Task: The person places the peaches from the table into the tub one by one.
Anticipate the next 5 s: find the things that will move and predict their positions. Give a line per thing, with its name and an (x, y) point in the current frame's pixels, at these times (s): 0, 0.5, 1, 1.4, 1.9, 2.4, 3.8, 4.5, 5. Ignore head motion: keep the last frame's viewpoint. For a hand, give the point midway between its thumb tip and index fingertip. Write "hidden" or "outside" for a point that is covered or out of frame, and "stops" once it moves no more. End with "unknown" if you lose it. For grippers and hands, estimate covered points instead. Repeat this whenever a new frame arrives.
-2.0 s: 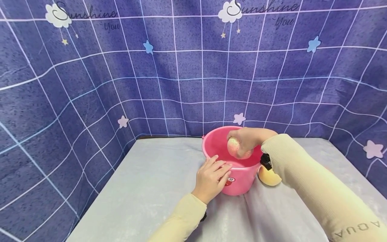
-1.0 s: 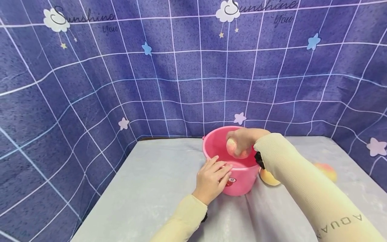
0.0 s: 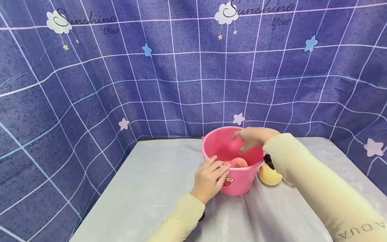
right hand: (232, 146) (243, 146) (258, 147) (264, 140) (268, 146) (268, 155) (261, 170) (261, 174) (261, 175)

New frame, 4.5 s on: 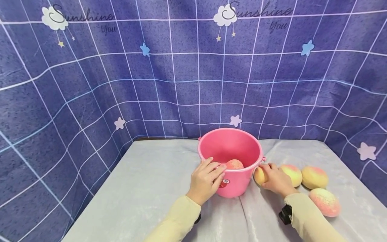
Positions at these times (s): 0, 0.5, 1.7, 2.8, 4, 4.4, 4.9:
yellow peach with pink blush: (263, 175) (263, 175) (263, 175) (271, 168) (277, 160) (279, 159) (281, 157)
right hand: (257, 176) (257, 176) (259, 176) (265, 168) (271, 159) (274, 158) (276, 156)

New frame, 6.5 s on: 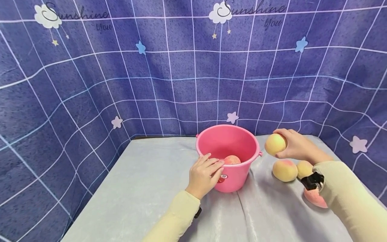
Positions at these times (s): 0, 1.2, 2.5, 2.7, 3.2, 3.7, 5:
yellow peach with pink blush: (276, 145) (274, 142) (257, 137) (256, 137) (251, 138) (243, 138) (235, 142)
right hand: (270, 145) (268, 141) (252, 137) (251, 137) (246, 137) (238, 137) (231, 142)

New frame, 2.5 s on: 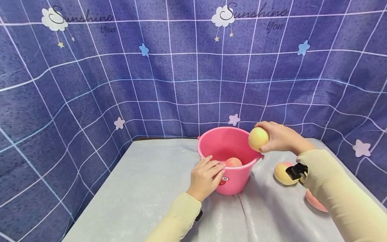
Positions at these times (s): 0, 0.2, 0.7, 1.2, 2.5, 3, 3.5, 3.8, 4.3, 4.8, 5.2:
yellow peach with pink blush: (259, 139) (258, 139) (252, 140) (244, 140) (237, 144) (232, 144) (230, 145) (228, 145) stops
right hand: (253, 139) (252, 139) (247, 139) (240, 139) (233, 143) (229, 144) (226, 144) (224, 144) (223, 145) stops

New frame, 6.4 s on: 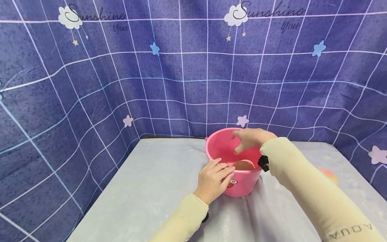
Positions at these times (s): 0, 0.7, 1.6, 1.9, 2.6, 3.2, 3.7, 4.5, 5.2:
right hand: (230, 147) (241, 143) (265, 147) (269, 145) (274, 149) (273, 165) (277, 172) (286, 174) (288, 178)

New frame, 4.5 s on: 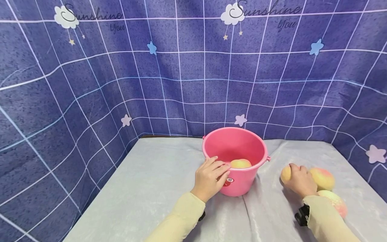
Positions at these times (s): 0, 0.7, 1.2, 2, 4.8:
yellow peach with pink blush: (290, 175) (290, 176) (292, 172) (295, 168) hidden
right hand: (283, 173) (285, 177) (286, 172) (289, 167) unknown

